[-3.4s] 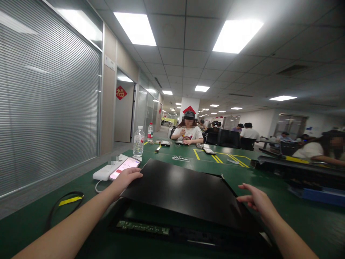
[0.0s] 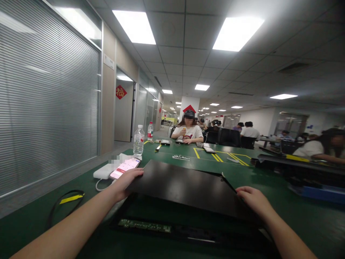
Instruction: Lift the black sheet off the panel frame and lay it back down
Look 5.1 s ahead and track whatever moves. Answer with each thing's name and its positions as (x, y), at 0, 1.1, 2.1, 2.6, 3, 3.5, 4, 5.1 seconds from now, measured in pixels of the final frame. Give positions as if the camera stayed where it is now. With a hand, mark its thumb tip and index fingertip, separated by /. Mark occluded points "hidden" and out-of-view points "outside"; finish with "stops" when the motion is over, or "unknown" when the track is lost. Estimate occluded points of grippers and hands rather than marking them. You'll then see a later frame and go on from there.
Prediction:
black sheet: (186, 186) (184, 186) (184, 188) (185, 187) (186, 189) (185, 190) (185, 191) (185, 197)
left hand: (146, 172)/(148, 169) (146, 172)/(148, 169) (148, 174)/(147, 169) (149, 174)/(148, 168) (150, 176)/(151, 171) (150, 177)/(153, 173) (150, 177)/(151, 171) (149, 188)/(147, 187)

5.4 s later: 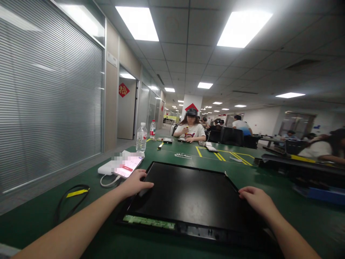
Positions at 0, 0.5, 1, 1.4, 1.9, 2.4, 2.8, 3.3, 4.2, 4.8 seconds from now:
black sheet: (189, 194) (189, 195) (188, 194) (189, 193) (188, 192) (192, 186) (193, 189) (191, 186) (188, 186) (189, 189)
left hand: (153, 184)/(150, 180) (153, 190)/(155, 174) (149, 206)/(157, 187) (145, 216)/(158, 191) (151, 198)/(159, 181) (149, 176)/(153, 168) (144, 177)/(151, 161) (145, 168)/(148, 160) (151, 170)/(152, 167) (153, 174)/(151, 175)
right hand: (244, 194)/(239, 194) (242, 194)/(238, 194) (234, 199)/(227, 184) (235, 199)/(227, 189) (242, 190)/(237, 186) (250, 189)/(242, 186) (251, 191)/(244, 188) (248, 192)/(242, 190) (244, 193)/(238, 191) (242, 194)/(236, 192)

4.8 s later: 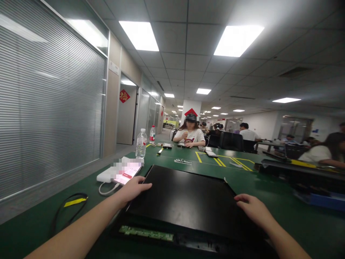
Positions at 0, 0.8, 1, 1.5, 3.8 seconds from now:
black sheet: (188, 198) (187, 193) (189, 193) (190, 188) (258, 188)
left hand: (153, 184)/(151, 184) (154, 181)/(155, 176) (154, 176)/(154, 169) (146, 168)/(147, 165) (151, 190)/(153, 189)
right hand: (240, 202)/(234, 200) (240, 201)/(236, 195) (240, 198)/(239, 194) (242, 189)/(237, 188) (271, 198)/(275, 195)

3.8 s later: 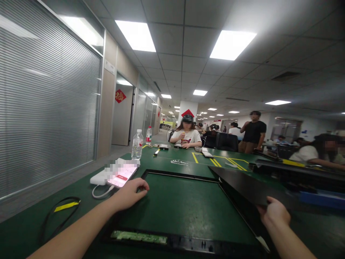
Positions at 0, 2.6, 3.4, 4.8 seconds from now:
black sheet: (251, 187) (191, 182) (179, 187) (181, 190)
left hand: (146, 192)/(148, 191) (139, 173)/(144, 167) (138, 174)/(144, 164) (143, 179)/(144, 171)

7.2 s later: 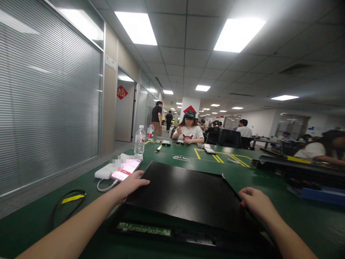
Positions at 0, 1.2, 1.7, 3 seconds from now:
black sheet: (186, 192) (187, 189) (186, 190) (186, 199)
left hand: (153, 180)/(150, 174) (152, 176)/(150, 171) (153, 179)/(151, 173) (147, 187)/(145, 186)

